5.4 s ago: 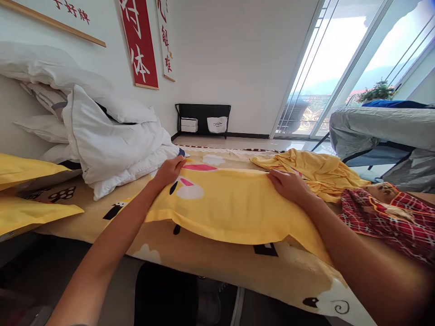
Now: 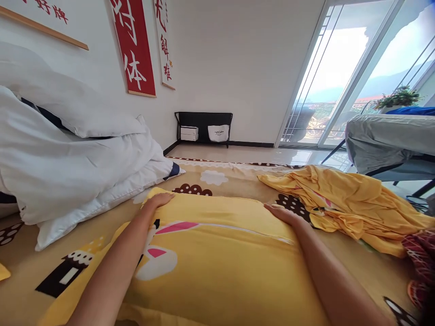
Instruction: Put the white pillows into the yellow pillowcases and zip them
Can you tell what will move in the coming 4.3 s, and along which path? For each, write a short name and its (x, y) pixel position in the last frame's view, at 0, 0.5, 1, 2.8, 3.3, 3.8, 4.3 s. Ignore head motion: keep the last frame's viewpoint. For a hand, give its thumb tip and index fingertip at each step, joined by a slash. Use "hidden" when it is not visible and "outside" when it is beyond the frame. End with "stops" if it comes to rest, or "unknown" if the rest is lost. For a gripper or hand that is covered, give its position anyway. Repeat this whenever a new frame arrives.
left hand: (182, 193)/(178, 195) (215, 220)/(217, 209) (165, 225)/(167, 211) (125, 218)/(128, 210) (167, 219)/(171, 208) (141, 221)/(144, 222) (136, 228)/(138, 228)

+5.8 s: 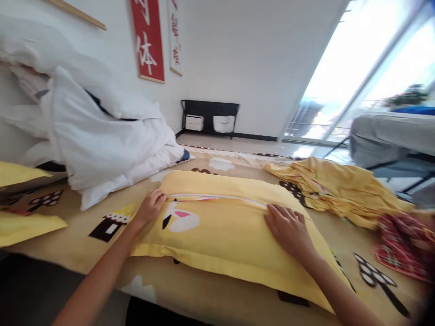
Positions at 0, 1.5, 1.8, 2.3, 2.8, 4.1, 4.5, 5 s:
pillow in yellow rabbit pillowcase: (221, 219) (221, 219) (216, 219) (218, 218) (217, 220) (213, 223) (214, 220) (218, 219)
left hand: (168, 196)/(170, 200) (283, 226)/(285, 222) (285, 231)/(287, 226) (293, 219)/(294, 223) (290, 218)/(291, 222) (298, 224)/(294, 228) (302, 226)/(295, 227) (297, 223)/(294, 224)
right hand: (268, 215)/(264, 206) (299, 229)/(293, 219) (301, 234)/(290, 226) (298, 221)/(298, 224) (305, 231)/(294, 225) (308, 233)/(296, 231) (309, 235)/(299, 234) (308, 234)/(298, 230)

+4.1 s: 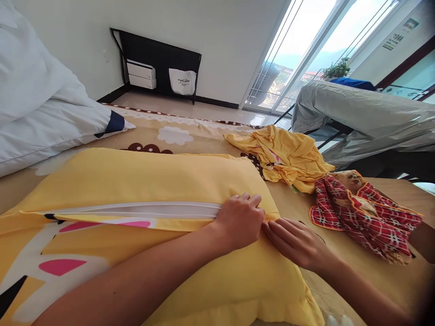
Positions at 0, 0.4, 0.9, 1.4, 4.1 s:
pillow in yellow rabbit pillowcase: (150, 235) (150, 233) (158, 233) (165, 230) (158, 237)
left hand: (260, 218)/(255, 220) (264, 218)/(255, 217) (258, 213)/(254, 213) (258, 212)/(253, 210) unknown
right hand: (275, 235)/(260, 232) (274, 236)/(261, 233) (271, 233)/(261, 229) (268, 218)/(261, 211) (261, 234)/(249, 224)

